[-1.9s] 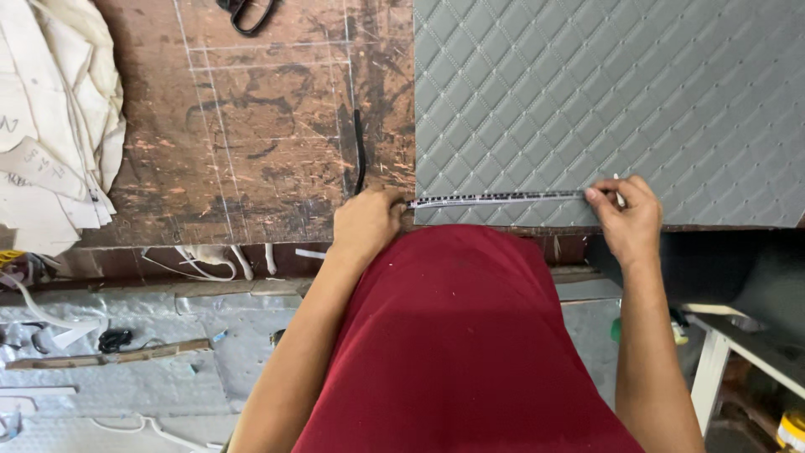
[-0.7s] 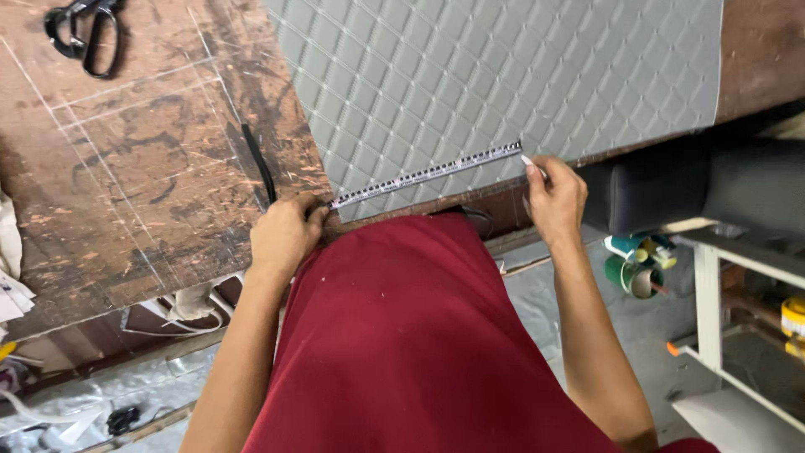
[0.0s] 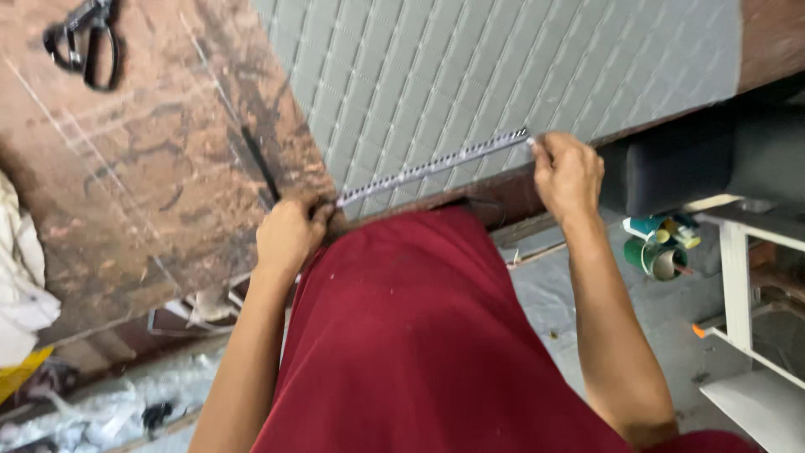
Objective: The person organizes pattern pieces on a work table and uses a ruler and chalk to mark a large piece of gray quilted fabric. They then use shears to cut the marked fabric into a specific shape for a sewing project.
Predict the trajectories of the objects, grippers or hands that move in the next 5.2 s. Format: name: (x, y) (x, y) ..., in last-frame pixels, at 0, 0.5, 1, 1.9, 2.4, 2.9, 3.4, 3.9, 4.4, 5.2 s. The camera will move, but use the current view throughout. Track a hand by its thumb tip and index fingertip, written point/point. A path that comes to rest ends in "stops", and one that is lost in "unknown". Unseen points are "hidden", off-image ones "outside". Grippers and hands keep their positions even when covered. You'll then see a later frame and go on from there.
black tape measure: (324, 209) (312, 220) (222, 157) (239, 182) stops
white chalk stick: (533, 143) (561, 142) (501, 55) hidden hidden hidden hidden hidden hidden (550, 211)
long tan ruler: hidden hidden outside outside (469, 73) outside (449, 71) (449, 83) (463, 61) outside
left hand: (329, 207)/(322, 200) (333, 222)/(319, 209) (253, 150)/(199, 112) (328, 209)/(292, 188) (392, 42)/(350, 4) outside outside outside outside outside
right hand: (536, 146)/(541, 145) (562, 145)/(566, 140) (502, 83)/(486, 66) outside (578, 145)/(579, 153) (537, 230)/(540, 235) (533, 242)/(531, 247) (549, 235)/(547, 239) (562, 233)/(559, 229) (531, 220)/(535, 213)

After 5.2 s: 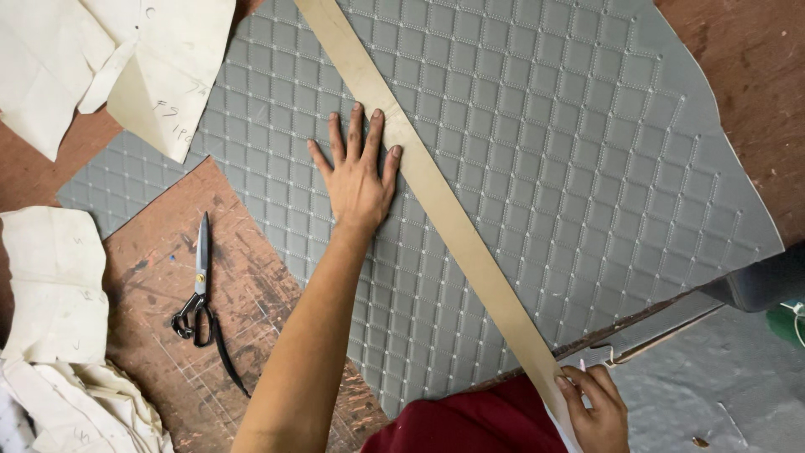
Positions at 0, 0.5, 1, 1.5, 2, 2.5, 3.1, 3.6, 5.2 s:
white chalk stick: (582, 366) (581, 364) (427, 137) (362, 32) (547, 349) (593, 412) (732, 378) outside hidden
long tan ruler: (431, 189) (428, 187) (430, 190) (424, 182) (462, 240) (489, 272) (514, 303) (516, 111) (480, 9)
left hand: (398, 148)/(377, 111) (399, 151)/(376, 112) (425, 189)/(376, 112) (424, 195)/(379, 114) (437, 202)/(391, 127) unknown
right hand: (560, 379)/(566, 368) (563, 381)/(566, 370) (441, 148)/(439, 141) (365, 39)/(368, 35) (554, 346)/(554, 346) (580, 441)/(579, 419) (708, 415)/(713, 376) (719, 55)/(711, 1) outside

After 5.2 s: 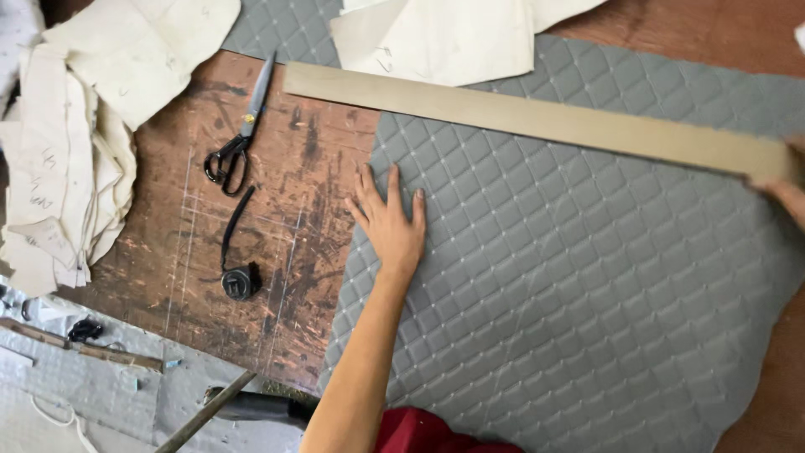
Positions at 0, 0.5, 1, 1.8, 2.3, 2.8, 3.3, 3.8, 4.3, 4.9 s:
white chalk stick: hidden (738, 145) (793, 128) hidden hidden (793, 178) (768, 161) (765, 150) (765, 160) (760, 165)
long tan ruler: (560, 122) (519, 166) (551, 140) (556, 124) (559, 131) (563, 124) (537, 124) (533, 117) (522, 119) (521, 123)
bunch of cream pattern pieces: (447, 35) outside outside (368, 67) stops
left hand: (414, 195)/(390, 166) (430, 10)/outside (366, 33)/outside (329, 104)/(335, 68) unknown
right hand: (676, 177)/(705, 137) (687, 202)/(713, 156) (722, 190)/(756, 159) unknown

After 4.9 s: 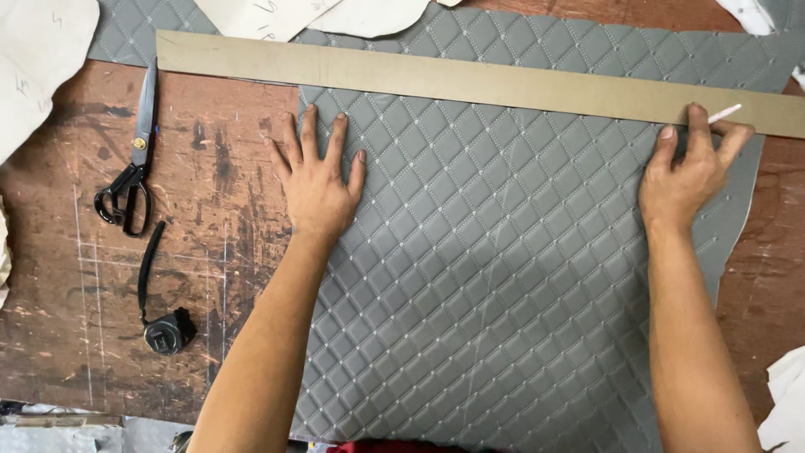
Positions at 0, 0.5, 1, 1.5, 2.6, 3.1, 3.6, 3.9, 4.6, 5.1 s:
white chalk stick: (723, 115) (716, 111) outside outside (561, 70) (548, 82) (322, 51) (263, 92) (328, 89) (554, 139)
long tan ruler: (484, 83) (489, 83) (490, 79) (477, 93) (460, 85) (466, 85) (449, 82) (451, 79) (472, 76) (489, 73)
left hand: (360, 155)/(342, 115) (362, 156)/(343, 116) (367, 147)/(350, 106) (375, 136)/(356, 94) (359, 142)/(338, 97) (296, 76)/(287, 73) (307, 75)/(278, 52) (312, 75)/(281, 43) unknown
right hand: (670, 148)/(688, 121) (676, 150)/(696, 121) (750, 159)/(769, 140) (724, 160)/(763, 135) (607, 117)/(621, 92) (614, 108)/(628, 87) (537, 81)/(533, 77) (318, 98)/(308, 83) (480, 112)/(474, 107) (613, 164)/(625, 139)

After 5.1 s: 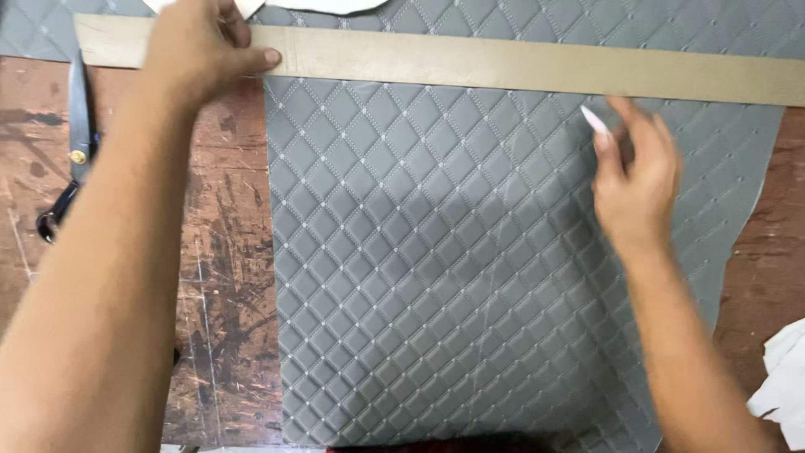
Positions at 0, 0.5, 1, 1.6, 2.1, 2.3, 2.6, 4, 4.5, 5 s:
white chalk stick: (595, 121) (643, 243) (675, 259) (543, 273) stops
long tan ruler: (465, 62) (489, 7) (489, 7) (489, 7) (489, 7) (489, 7) (489, 7) hidden hidden hidden
black-handled tailor's shears: (79, 164) (79, 164) (79, 164) (79, 164) (17, 204) (207, 342) (349, 427) outside outside (440, 446)
left hand: (281, 68)/(243, 39) (373, 82)/(331, 17) (374, 410)/(362, 382) (156, 378)/(131, 364) (53, 247)/(16, 226) (200, 383)/(207, 350) outside outside/(416, 440) stops
right hand: (601, 144)/(611, 118) (644, 255)/(649, 245) (671, 272)/(680, 270) (609, 281)/(625, 270) (330, 406)/(330, 390) (311, 435)/(301, 411) outside outside outside outside

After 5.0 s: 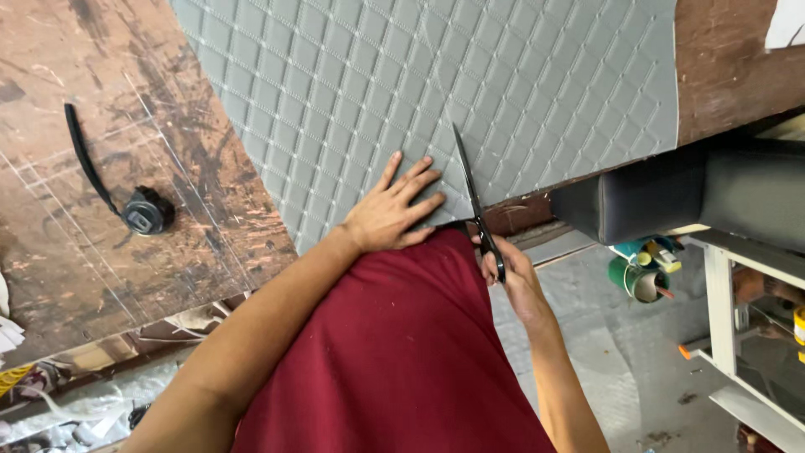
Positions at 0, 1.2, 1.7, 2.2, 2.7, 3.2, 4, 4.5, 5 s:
black-handled tailor's shears: (477, 208) (474, 146) (473, 123) (465, 91) (465, 78) (452, 43) outside outside outside
gray quilted fabric: (440, 69) (435, 20) outside outside outside outside outside outside outside
left hand: (432, 234)/(441, 197) (412, 138)/(409, 99) (415, 133)/(411, 94) (420, 142)/(417, 102) (394, 69)/(392, 33) outside outside outside outside
right hand: (489, 257)/(475, 244) (485, 193)/(478, 181) (479, 162)/(475, 156) (475, 137)/(468, 131) (472, 115)/(467, 120) (459, 87)/(453, 85) (434, 12)/(437, 36) outside/(423, 5) outside

